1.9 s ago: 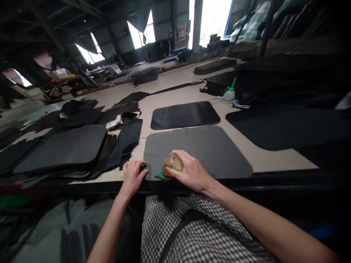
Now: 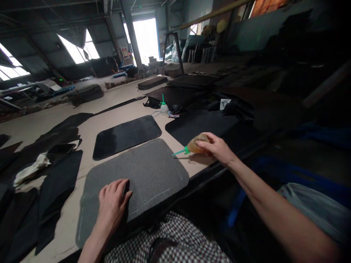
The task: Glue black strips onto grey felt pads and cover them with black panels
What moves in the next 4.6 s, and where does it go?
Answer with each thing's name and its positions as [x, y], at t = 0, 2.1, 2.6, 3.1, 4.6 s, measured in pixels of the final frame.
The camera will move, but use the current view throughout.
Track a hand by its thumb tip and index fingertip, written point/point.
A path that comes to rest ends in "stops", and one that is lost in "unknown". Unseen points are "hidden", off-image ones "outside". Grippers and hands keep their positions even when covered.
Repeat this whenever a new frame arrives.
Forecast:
amber glue bottle with green nozzle: [198, 145] [232, 135] stops
left hand: [129, 191]/[128, 182] [117, 208]/[122, 198] unknown

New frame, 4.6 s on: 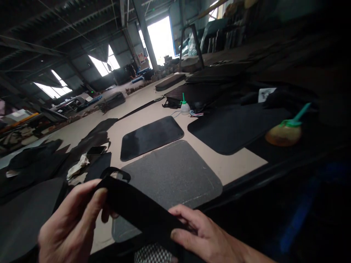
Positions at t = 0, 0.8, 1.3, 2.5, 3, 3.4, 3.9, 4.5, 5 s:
black fabric strip: [144, 213] [183, 176] [181, 175] [179, 175] [180, 175] [180, 176] [180, 175] [180, 174] [181, 178]
right hand: [172, 234]/[165, 230] [198, 189]/[194, 183] [195, 185]/[192, 181] [192, 195]/[188, 193] [195, 199]/[188, 199] [198, 203]/[191, 203] [200, 201]/[189, 197] [201, 202]/[189, 197] [200, 206]/[189, 199]

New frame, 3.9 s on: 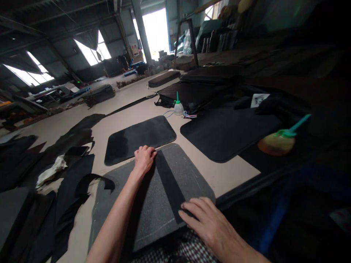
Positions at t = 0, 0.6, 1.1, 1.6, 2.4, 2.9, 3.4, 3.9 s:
left hand: [156, 152]/[155, 152] [155, 152]/[155, 152] [161, 161]/[163, 154] [175, 191]/[169, 168] unknown
right hand: [192, 222]/[180, 214] [193, 224]/[180, 215] [191, 225]/[179, 216] [191, 231]/[180, 222] [187, 228]/[179, 224] [186, 222]/[180, 219] [186, 224]/[182, 225] [189, 230]/[181, 227]

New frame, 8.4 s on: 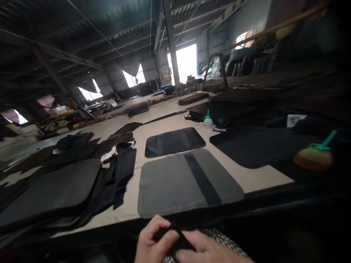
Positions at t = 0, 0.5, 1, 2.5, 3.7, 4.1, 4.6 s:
black fabric strip: [177, 240] [164, 202] [162, 180] [159, 183] [160, 185] [162, 185] [163, 186]
left hand: [176, 231]/[173, 239] [153, 193]/[155, 198] [157, 159]/[157, 161] [159, 162]/[157, 162] [158, 162]/[158, 162] [162, 168]/[161, 163] [159, 166]/[160, 164]

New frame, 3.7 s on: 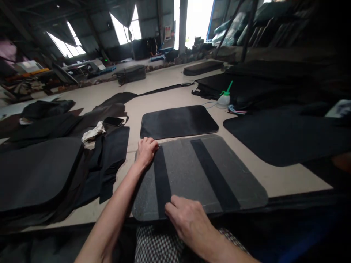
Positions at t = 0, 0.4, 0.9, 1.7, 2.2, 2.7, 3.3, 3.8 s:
black fabric strip: [162, 180] [165, 182] [166, 183] [164, 180] [168, 177] stops
left hand: [158, 148]/[158, 147] [163, 156]/[162, 149] [160, 153]/[160, 149] [159, 147]/[158, 146] [162, 164]/[165, 159] [163, 168]/[166, 163] [194, 171]/[194, 162] [235, 170]/[229, 162]
right hand: [171, 210]/[171, 216] [170, 223]/[163, 212] [172, 224]/[166, 212] [168, 219]/[167, 213] [162, 208]/[165, 208] [253, 160]/[258, 154] [284, 154]/[274, 152] [289, 148]/[280, 147]

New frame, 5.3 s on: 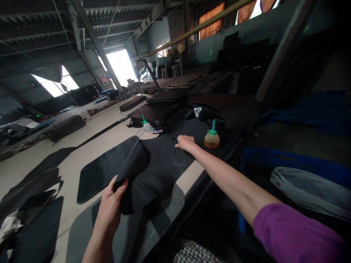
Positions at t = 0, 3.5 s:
black rounded cover panel: [154, 168] [123, 236]
left hand: [129, 179]/[126, 170] outside
right hand: [176, 144]/[180, 142] [163, 184]/[163, 177]

